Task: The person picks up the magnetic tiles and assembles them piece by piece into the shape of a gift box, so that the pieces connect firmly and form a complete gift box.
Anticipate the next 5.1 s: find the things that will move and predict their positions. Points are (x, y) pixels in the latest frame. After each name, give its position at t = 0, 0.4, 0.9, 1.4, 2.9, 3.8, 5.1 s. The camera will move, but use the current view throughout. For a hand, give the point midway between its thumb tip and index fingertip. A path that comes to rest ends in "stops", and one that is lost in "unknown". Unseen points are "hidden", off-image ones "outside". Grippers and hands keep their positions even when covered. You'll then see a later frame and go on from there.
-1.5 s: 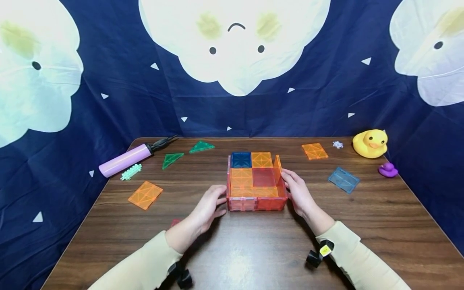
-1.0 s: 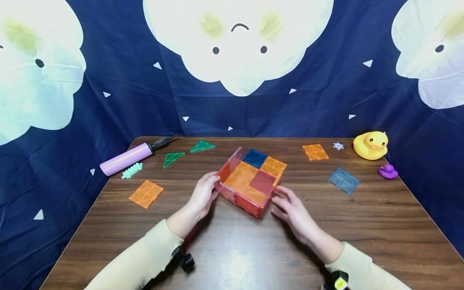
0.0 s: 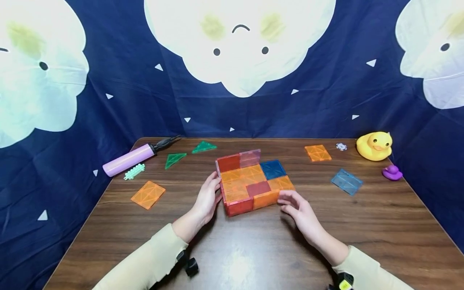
blue square magnetic tile: (347, 182) (347, 182) (347, 182) (347, 182) (347, 182) (343, 181) (245, 160)
left hand: (212, 176) (216, 174) (217, 174) (218, 174) (223, 176) stops
right hand: (274, 200) (288, 186) (292, 178) (284, 173) (290, 173) (333, 179) (233, 164)

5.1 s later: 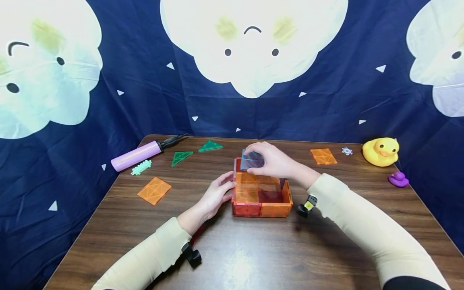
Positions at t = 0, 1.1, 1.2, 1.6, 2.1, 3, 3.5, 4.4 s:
orange square magnetic tile: (323, 157) (323, 157) (323, 157) (323, 157) (319, 152) (303, 150) (280, 163) (273, 167)
right hand: (240, 163) (258, 144) (271, 138) (307, 145) (314, 154) (295, 152) (270, 168) (271, 157)

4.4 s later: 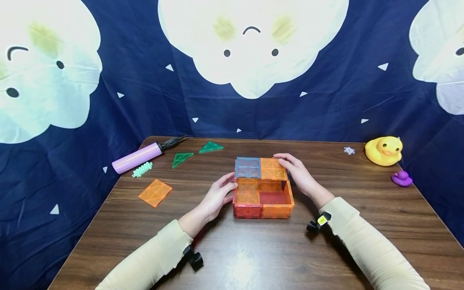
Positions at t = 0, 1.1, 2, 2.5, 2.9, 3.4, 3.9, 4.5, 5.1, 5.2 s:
orange square magnetic tile: (155, 193) (163, 188) (188, 181) (247, 193) (253, 191) stops
red square magnetic tile: (197, 238) (197, 238) (197, 238) (197, 238) (197, 238) (197, 238) (197, 238) (201, 231) (237, 215) (249, 209)
left hand: (230, 179) (159, 183) (184, 182) (245, 193) (251, 193) (250, 194) (203, 204) (190, 233) (235, 212) (246, 211)

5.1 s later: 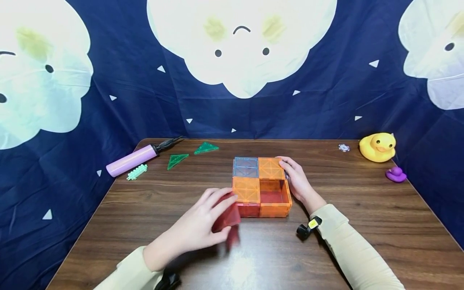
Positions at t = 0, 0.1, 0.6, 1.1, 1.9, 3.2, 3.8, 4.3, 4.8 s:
blue square magnetic tile: (246, 168) (246, 168) (246, 168) (246, 168) (246, 168) (245, 167) (252, 159) (265, 165) (267, 167)
orange square magnetic tile: (271, 168) (271, 168) (271, 168) (271, 168) (271, 168) (271, 168) (273, 172) (273, 188) (274, 190)
orange square magnetic tile: (246, 190) (246, 190) (246, 190) (246, 190) (246, 190) (244, 190) (235, 175) (239, 169) (240, 168)
red square magnetic tile: (227, 216) (239, 209) (279, 196) (281, 195) (274, 191) (274, 191) (259, 190) (246, 192) (245, 193)
left hand: (228, 213) (240, 212) (279, 200) (281, 196) (223, 173) (229, 197) (219, 183) (221, 170) (224, 169)
right hand: (272, 160) (272, 160) (272, 160) (272, 160) (272, 160) (272, 160) (280, 169) (286, 193) (282, 164)

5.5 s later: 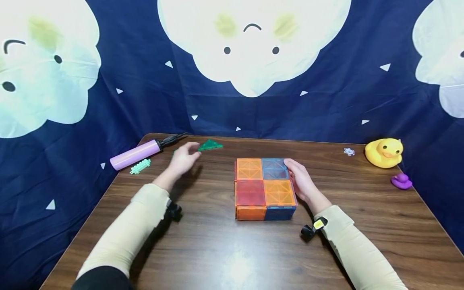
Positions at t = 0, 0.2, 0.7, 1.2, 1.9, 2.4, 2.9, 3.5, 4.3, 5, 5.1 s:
green triangular magnetic tile: (183, 154) (184, 154) (182, 154) (198, 153) (250, 173) stops
green triangular magnetic tile: (210, 145) (210, 145) (210, 145) (210, 145) (210, 145) (210, 145) (211, 145) (212, 144) (213, 145) (246, 135) (258, 140)
left hand: (193, 149) (176, 149) (171, 154) (187, 151) (241, 171) (243, 174) (219, 140) (203, 142) (204, 144) (236, 135) (247, 138)

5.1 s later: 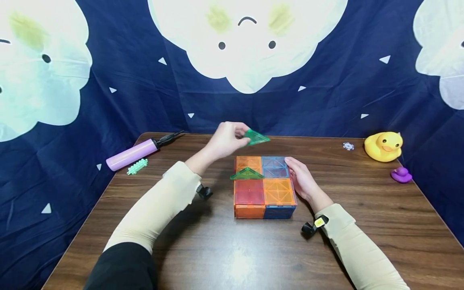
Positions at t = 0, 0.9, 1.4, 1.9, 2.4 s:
green triangular magnetic tile: (255, 138) (281, 173) (279, 174) stops
left hand: (245, 136) (272, 174) (269, 175) (265, 158) (214, 176)
right hand: (278, 160) (278, 161) (278, 161) (278, 160) (289, 172)

